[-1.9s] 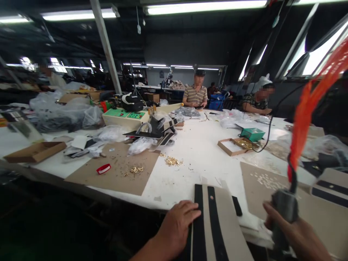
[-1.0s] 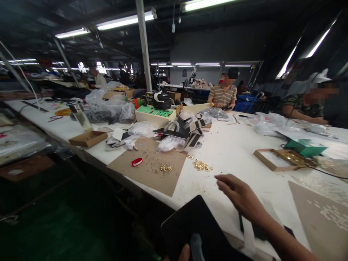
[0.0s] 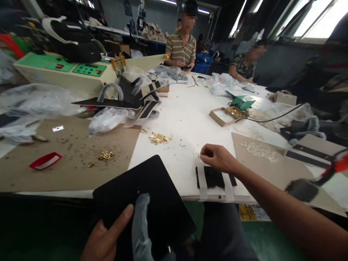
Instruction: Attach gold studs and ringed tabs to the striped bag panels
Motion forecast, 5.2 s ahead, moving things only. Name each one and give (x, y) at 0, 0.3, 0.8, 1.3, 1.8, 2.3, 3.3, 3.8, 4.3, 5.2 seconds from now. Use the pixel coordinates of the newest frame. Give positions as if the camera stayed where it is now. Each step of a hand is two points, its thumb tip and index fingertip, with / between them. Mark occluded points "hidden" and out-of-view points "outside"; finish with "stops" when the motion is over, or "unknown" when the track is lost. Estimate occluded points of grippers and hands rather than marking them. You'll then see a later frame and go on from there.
beige and black striped panel with wrapped handle: (144, 214) (177, 190) (177, 186) (177, 184) (177, 185) (177, 184) (178, 186) (208, 224) outside outside
small gold ring fitting: (199, 156) (214, 164) (207, 174) stops
left hand: (132, 202)/(137, 195) (170, 172)/(165, 167) (172, 170)/(164, 163) (172, 170)/(164, 164) (171, 170)/(165, 164) (173, 171)/(165, 164) (173, 171)/(166, 164) (198, 228)/(185, 214) outside/(228, 238) (221, 233)/(216, 220)
right hand: (199, 157)/(201, 159) (216, 168)/(216, 168) (212, 176)/(210, 175) (212, 174)/(208, 173) (211, 174)/(207, 174) (212, 174)/(208, 175) (211, 174)/(207, 174) (248, 233)/(240, 210) outside/(272, 260) (232, 230)/(223, 224)

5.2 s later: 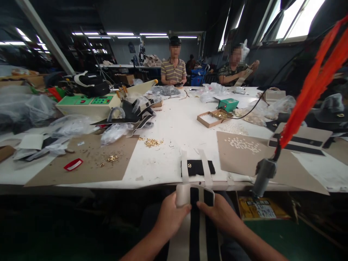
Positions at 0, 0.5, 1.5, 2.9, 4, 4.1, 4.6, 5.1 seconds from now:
beige and black striped panel with wrapped handle: (195, 228) (190, 195) (198, 192) (193, 181) (194, 185) (193, 187) (194, 191) (193, 194)
small white washer: hidden hidden hidden hidden hidden hidden (232, 150) (187, 164)
left hand: (190, 204)/(190, 198) (188, 183)/(188, 191) (186, 161)/(188, 163) (188, 166)/(188, 161) (188, 168)/(188, 161) (189, 169)/(188, 162) stops
right hand: (198, 201)/(195, 200) (195, 184)/(190, 180) (193, 162)/(194, 164) (225, 154)/(224, 152) unknown

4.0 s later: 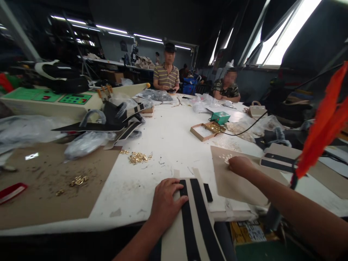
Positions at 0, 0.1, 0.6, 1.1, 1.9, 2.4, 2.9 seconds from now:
beige and black striped panel with wrapped handle: (191, 223) (189, 226) (191, 233) (191, 238) (192, 239) (194, 240) (191, 237)
small white washer: hidden hidden (228, 169) (182, 192) stops

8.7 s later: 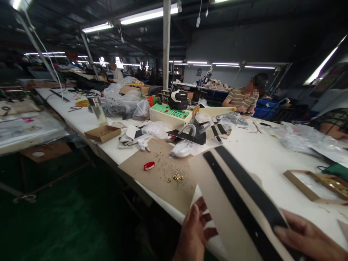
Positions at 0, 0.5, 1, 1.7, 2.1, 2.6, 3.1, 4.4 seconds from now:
beige panel with two black stripes: (239, 207) (189, 252) (189, 257) outside outside outside (251, 238) outside
small gold ring fitting: hidden hidden (180, 179) (300, 243) (304, 258) outside (301, 259) (301, 260)
left hand: (194, 206)/(208, 199) (172, 249)/(175, 239) (173, 249)/(173, 231) (212, 247)/(204, 222) (257, 224)/(245, 208) (252, 217)/(241, 203) (244, 212)/(233, 200) (250, 219)/(237, 201)
right hand: (269, 223)/(253, 213) (192, 191)/(192, 190) (182, 179)/(182, 179) (301, 246)/(298, 246) outside outside outside outside

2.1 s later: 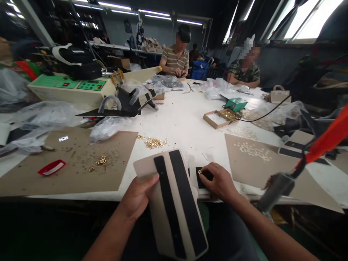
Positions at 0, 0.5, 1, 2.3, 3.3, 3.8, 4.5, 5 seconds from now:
beige panel with two black stripes: (171, 203) (174, 198) (167, 182) (174, 198) (175, 210) (212, 248) (211, 218) (208, 208)
left hand: (159, 173)/(159, 163) (161, 168)/(160, 160) (157, 167)/(157, 160) (160, 170)/(157, 160) (161, 183)/(156, 167) (203, 210)/(200, 196) (203, 184)/(204, 182) (201, 175)/(202, 177)
right hand: (202, 174)/(202, 175) (203, 177)/(203, 175) (201, 174)/(200, 176) (201, 175)/(202, 177) (211, 177)/(207, 169) (213, 213)/(201, 205) (210, 184)/(208, 189) (207, 177)/(208, 181)

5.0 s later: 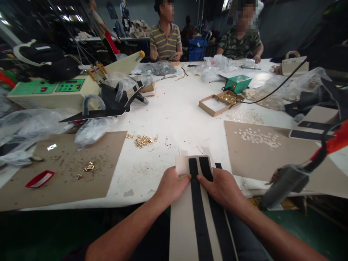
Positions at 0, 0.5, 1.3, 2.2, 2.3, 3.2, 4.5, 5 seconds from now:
beige panel with two black stripes: (200, 212) (201, 208) (200, 207) (197, 202) (197, 201) (196, 200) (197, 183) (197, 180)
left hand: (192, 175)/(193, 177) (192, 174)/(195, 170) (191, 188)/(196, 191) (190, 169)/(187, 160) (189, 169)/(188, 160) (188, 167)/(188, 160) (190, 171)/(190, 166) (191, 170)/(189, 164)
right hand: (200, 175)/(202, 179) (200, 172)/(202, 172) (201, 182)/(200, 183) (198, 168)/(200, 173) (198, 168)/(200, 173) (198, 168)/(200, 171) (266, 149)/(265, 145) (268, 141)/(267, 143)

